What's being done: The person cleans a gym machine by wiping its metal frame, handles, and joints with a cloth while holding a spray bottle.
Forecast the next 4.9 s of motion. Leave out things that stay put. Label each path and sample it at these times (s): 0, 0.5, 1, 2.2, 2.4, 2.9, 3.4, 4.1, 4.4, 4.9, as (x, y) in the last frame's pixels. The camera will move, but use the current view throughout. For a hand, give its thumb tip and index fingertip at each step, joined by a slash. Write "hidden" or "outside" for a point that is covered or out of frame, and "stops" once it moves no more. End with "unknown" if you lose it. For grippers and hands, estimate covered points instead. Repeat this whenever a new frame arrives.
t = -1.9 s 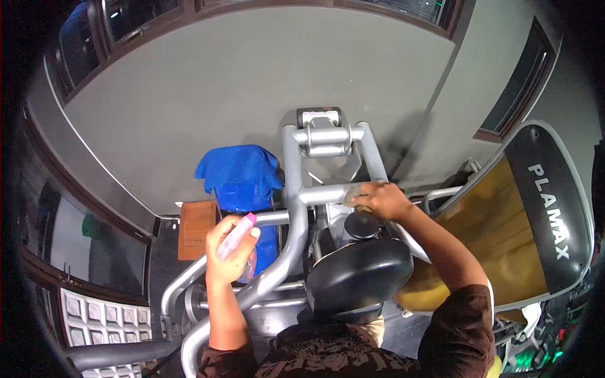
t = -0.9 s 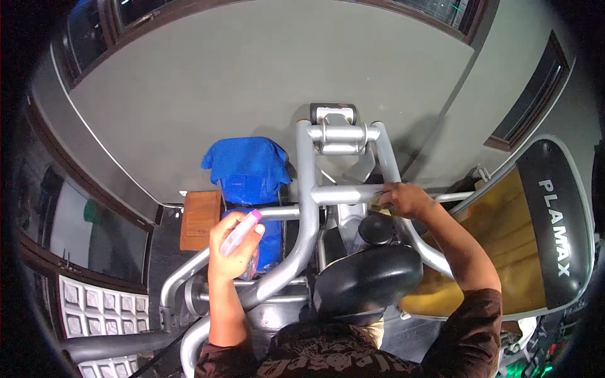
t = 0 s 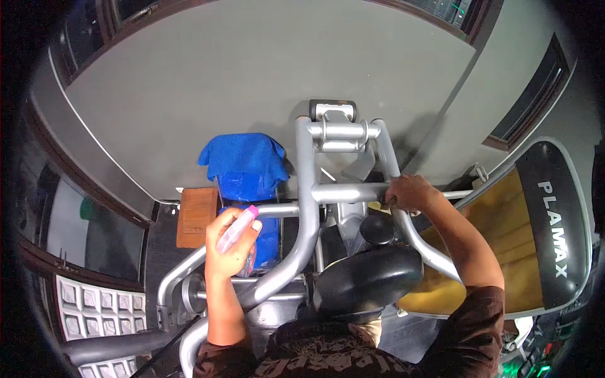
clear spray bottle with pink nozzle: (241, 239) (234, 250) (234, 253) (252, 282) (244, 281) (248, 263) (239, 255) (243, 254) (248, 258) (262, 261)
small beige cleaning cloth: (388, 198) (341, 215) (415, 235) (365, 238) (358, 238) (349, 231) (346, 228) (341, 225) (357, 238) (382, 236)
left hand: (260, 224)/(252, 227) (251, 235)/(243, 237) (250, 239)/(244, 239) (268, 268)/(259, 264) (261, 269)/(252, 264) (264, 251)/(256, 247) (253, 243)/(246, 240) (257, 242)/(249, 239) (262, 246)/(252, 242) (275, 246)/(266, 243)
right hand: (394, 204)/(389, 203) (352, 219)/(349, 214) (388, 220)/(387, 221) (377, 248)/(371, 245) (372, 235)/(366, 232) (347, 229)/(353, 222) (348, 241)/(346, 231) (348, 227)/(353, 222) (376, 244)/(373, 245) (380, 237)/(379, 237)

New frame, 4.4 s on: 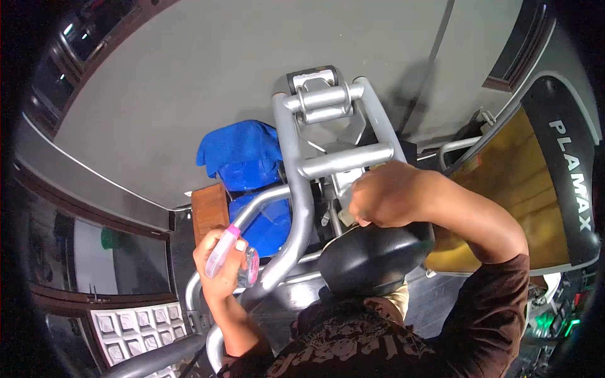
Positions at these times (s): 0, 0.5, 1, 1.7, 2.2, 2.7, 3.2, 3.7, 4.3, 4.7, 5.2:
clear spray bottle with pink nozzle: (232, 256) (245, 257) (243, 263) (246, 270) (251, 280) (230, 282) (225, 195) (257, 137) (248, 148) (235, 159) (236, 159)
small beige cleaning cloth: (347, 214) (376, 207) (402, 200) (402, 187) (351, 195) (379, 195) (406, 195) (343, 64) (292, 101) (291, 97) (288, 96)
left hand: (242, 242)/(235, 238) (253, 240)/(247, 237) (250, 248)/(244, 244) (255, 255)/(250, 250) (264, 264)/(257, 257) (243, 263)/(237, 261) (240, 172)/(233, 176) (272, 125)/(266, 128) (257, 127)/(253, 134) (241, 136)/(238, 140) (243, 137)/(239, 141)
right hand: (369, 218)/(367, 219) (383, 204)/(383, 204) (402, 205)/(402, 201) (420, 191)/(406, 186) (359, 186)/(361, 184) (374, 194)/(370, 184) (377, 171)/(380, 162) (325, 34)/(329, 26) (299, 102)/(296, 99) (296, 99)/(294, 97) (293, 95)/(293, 95)

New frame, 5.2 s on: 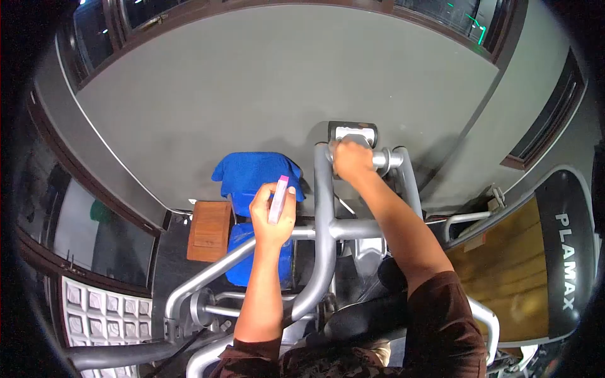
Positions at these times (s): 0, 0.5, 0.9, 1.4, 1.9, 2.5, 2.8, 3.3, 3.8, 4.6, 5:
small beige cleaning cloth: (335, 151) (341, 173) (336, 156) (336, 160) (338, 163) (341, 151) (340, 150) (334, 156) (363, 205) (335, 155) (337, 162)
left hand: (291, 187)/(286, 190) (292, 188)/(287, 193) (294, 190)/(289, 193) (298, 195)/(292, 201) (294, 194)/(288, 200) (293, 191)/(288, 198) (294, 192)/(288, 195) (293, 193)/(289, 195) (291, 189)/(286, 193) (294, 192)/(288, 198) (294, 195)/(288, 200)
right hand: (340, 152)/(339, 150) (340, 153)/(339, 150) (345, 162)/(345, 159) (336, 143)/(337, 143) (346, 165)/(337, 162) (345, 170)/(343, 164) (342, 162)/(342, 150) (338, 167)/(338, 162) (350, 186)/(350, 180) (340, 164)/(336, 150) (339, 175)/(338, 169)

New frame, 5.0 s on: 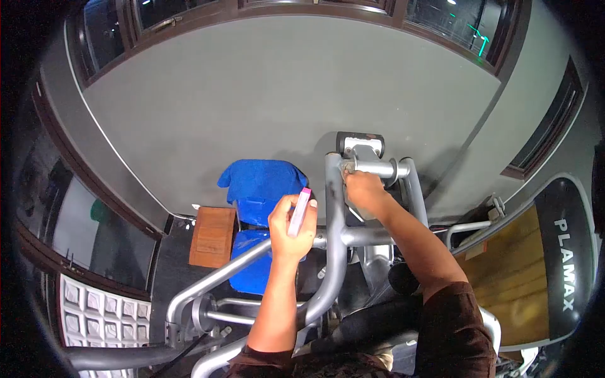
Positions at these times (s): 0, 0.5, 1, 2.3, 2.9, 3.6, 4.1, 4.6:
clear spray bottle with pink nozzle: (299, 217) (299, 216) (297, 215) (317, 225) stops
small beige cleaning cloth: (348, 172) (347, 179) (350, 146) (371, 183) (382, 192) (380, 208) (363, 172) (361, 171)
left hand: (311, 202)/(306, 207) (313, 200)/(307, 201) (312, 200)/(307, 201) (332, 210)/(325, 214) stops
right hand: (350, 184)/(348, 179) (351, 184)/(350, 185) (353, 162)/(352, 155) (363, 165)/(364, 160) (369, 166)/(367, 161) (367, 194)/(365, 191) (365, 185)/(365, 171) (368, 185)/(364, 168)

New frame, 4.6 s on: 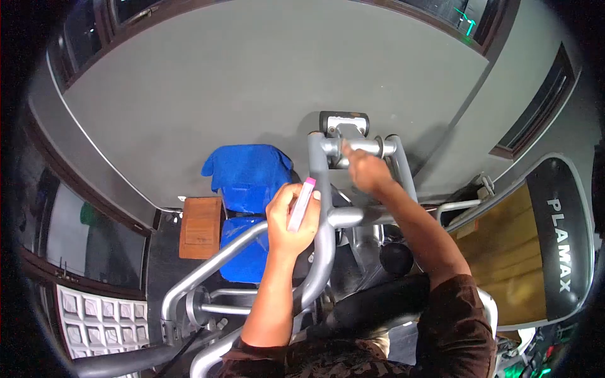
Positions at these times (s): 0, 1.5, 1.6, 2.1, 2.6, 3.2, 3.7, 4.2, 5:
small beige cleaning cloth: (346, 149) (368, 189) (371, 189) (371, 186) (362, 180) (357, 167) (361, 165) (360, 164) (381, 171)
right hand: (354, 163)/(348, 146) (363, 168)/(351, 157) (368, 170)/(357, 159) (366, 167)/(357, 152) (361, 158)/(352, 143) (353, 140)/(344, 137) (351, 135)/(350, 134) (351, 139)/(347, 132) (373, 137)/(374, 139)

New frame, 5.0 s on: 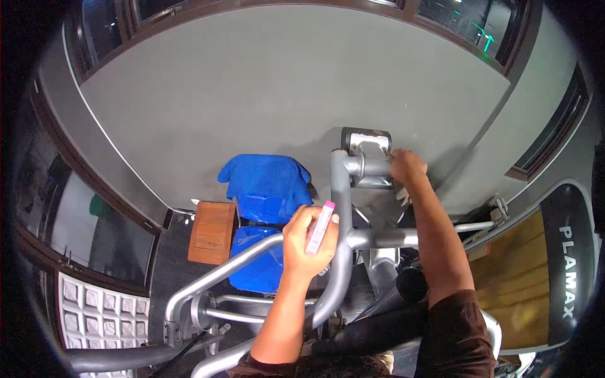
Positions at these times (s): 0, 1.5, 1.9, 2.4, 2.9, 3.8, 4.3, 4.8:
small beige cleaning cloth: (402, 193) (387, 192) (379, 192) (376, 182) (405, 192) (382, 190) (402, 176) (374, 209)
right hand: (396, 159)/(397, 160) (383, 165)/(378, 161) (373, 163)/(371, 162) (369, 153)/(369, 152) (394, 161)/(398, 159) (385, 192)/(382, 185) (396, 189)/(398, 187) (369, 188)/(372, 190)

